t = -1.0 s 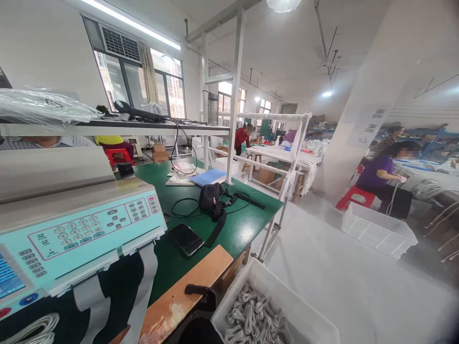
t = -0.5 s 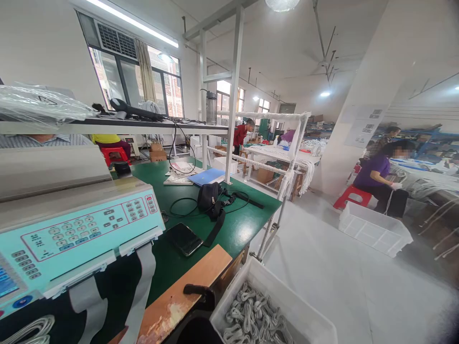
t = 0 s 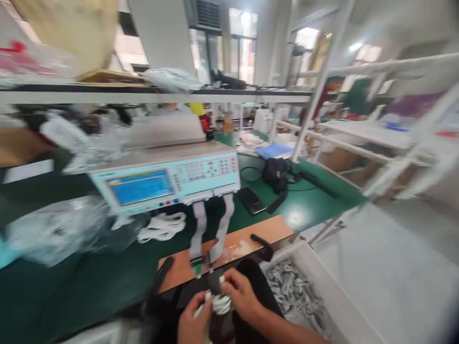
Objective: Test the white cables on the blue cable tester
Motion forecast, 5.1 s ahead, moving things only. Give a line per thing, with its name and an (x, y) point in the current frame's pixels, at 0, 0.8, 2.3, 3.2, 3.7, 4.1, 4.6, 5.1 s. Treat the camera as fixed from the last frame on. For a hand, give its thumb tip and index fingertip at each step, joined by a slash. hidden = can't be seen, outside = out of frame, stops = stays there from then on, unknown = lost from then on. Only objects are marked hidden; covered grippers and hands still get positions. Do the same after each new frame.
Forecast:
coiled white cable: (222, 304) (209, 302) (208, 301) (206, 291) (254, 299) hidden hidden hidden
coiled white cable: hidden outside (202, 331) (199, 332) (197, 332) (211, 318) (214, 301) (215, 333)
right hand: (219, 286)/(219, 291) (205, 278)/(207, 283) (206, 277)/(201, 277) unknown

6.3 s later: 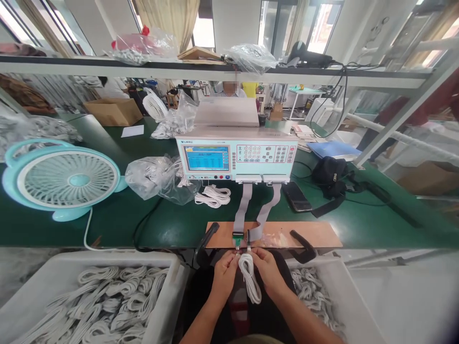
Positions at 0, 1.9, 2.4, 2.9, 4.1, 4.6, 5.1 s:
coiled white cable: (249, 276) (244, 275) (245, 276) (251, 291) hidden hidden hidden
coiled white cable: hidden hidden (141, 323) (245, 314) (265, 294) (261, 301) (252, 326)
coiled white cable: hidden hidden (130, 333) (237, 313) (242, 320) (240, 337) (239, 310)
left hand: (239, 255)/(242, 266) (106, 328)/(96, 332) (137, 276)/(138, 272) (244, 259)/(245, 268) (253, 279)/(257, 279) (253, 287)/(252, 295) (248, 304)/(257, 311)
right hand: (250, 250)/(248, 259) (246, 256)/(245, 253) (247, 252)/(245, 256) (248, 261)/(251, 270) (267, 295)/(260, 291) (266, 315)/(262, 301) (255, 308)/(252, 307)

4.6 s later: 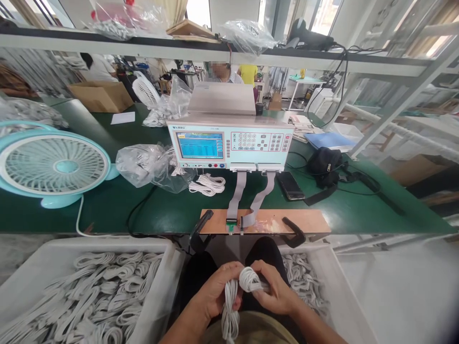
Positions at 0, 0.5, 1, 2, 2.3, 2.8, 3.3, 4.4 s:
coiled white cable: (251, 280) (242, 301) (242, 259) (238, 255) (236, 252) (236, 252) (239, 260) hidden
coiled white cable: (230, 311) (230, 288) (230, 276) (226, 266) hidden hidden hidden (251, 323)
left hand: (244, 268)/(243, 275) (239, 283)/(246, 288) (236, 247)/(237, 246) (232, 239)/(232, 248) (232, 239)/(235, 245) (233, 233)/(228, 246) (236, 237)/(233, 248) (259, 275)/(262, 290)
right hand: (255, 292)/(251, 280) (245, 285)/(242, 285) (243, 244)/(244, 250) (240, 237)/(240, 243) (239, 236)/(236, 240) (239, 237)/(237, 240) (239, 240)/(240, 248) (253, 325)/(250, 325)

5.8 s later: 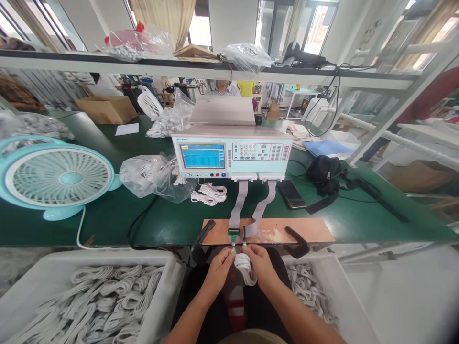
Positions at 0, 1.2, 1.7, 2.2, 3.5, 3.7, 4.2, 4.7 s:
coiled white cable: (245, 268) hidden hidden (240, 264) (291, 276) hidden hidden hidden
coiled white cable: hidden hidden hidden outside (249, 297) (256, 286) (250, 296) (242, 279)
coiled white cable: hidden hidden hidden outside (231, 319) (242, 319) (224, 325) (232, 319)
left hand: (236, 252)/(239, 261) (136, 305)/(135, 296) outside outside (242, 261)/(245, 270) (248, 260)/(252, 269) (248, 275)/(248, 278) (242, 265)/(240, 268)

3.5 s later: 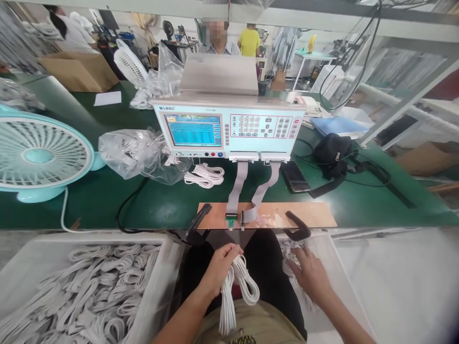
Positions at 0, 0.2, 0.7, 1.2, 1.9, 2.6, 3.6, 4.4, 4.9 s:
coiled white cable: (246, 281) (254, 270) (248, 281) (239, 265) (239, 253) (242, 252) (239, 252) hidden hidden
coiled white cable: (227, 302) (239, 302) (220, 310) (229, 302) (224, 291) (219, 278) (231, 263) (239, 298) (250, 279)
left hand: (240, 246)/(242, 255) (246, 246)/(250, 253) (246, 261)/(246, 264) (239, 250)/(237, 252) (235, 240)/(237, 247) (232, 236)/(233, 244) (233, 232)/(234, 239) (235, 246)/(243, 254) (249, 270)/(251, 270)
right hand: (287, 259)/(289, 260) (260, 274)/(256, 261) (246, 274)/(249, 272) (245, 257)/(244, 264) (244, 235)/(244, 243) (242, 232)/(241, 238) (241, 235)/(237, 236) (294, 261)/(297, 262) (250, 290)/(253, 278)

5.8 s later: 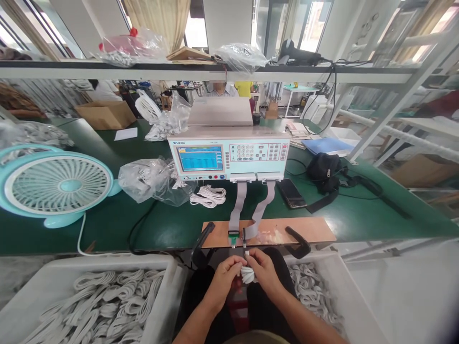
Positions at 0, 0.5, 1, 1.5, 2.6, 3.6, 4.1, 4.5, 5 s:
coiled white cable: (247, 274) (247, 270) (243, 271) (242, 271) (241, 270) (239, 270) (241, 272) (287, 288) hidden
coiled white cable: hidden hidden hidden hidden hidden outside (234, 307) (245, 317) outside
coiled white cable: hidden hidden hidden hidden hidden outside (215, 296) (222, 307) (237, 326)
left hand: (242, 264)/(246, 266) (237, 257)/(241, 265) (235, 252)/(238, 260) (234, 250)/(239, 255) (101, 342)/(94, 340) outside (235, 270)/(238, 249) (234, 282)/(235, 265) (256, 299)/(258, 290)
right hand: (248, 256)/(247, 262) (244, 249)/(244, 257) (243, 248)/(242, 254) (243, 250)/(240, 252) (241, 256)/(243, 250) (241, 251)/(241, 252) (243, 249)/(243, 257) (276, 269)/(279, 278) outside

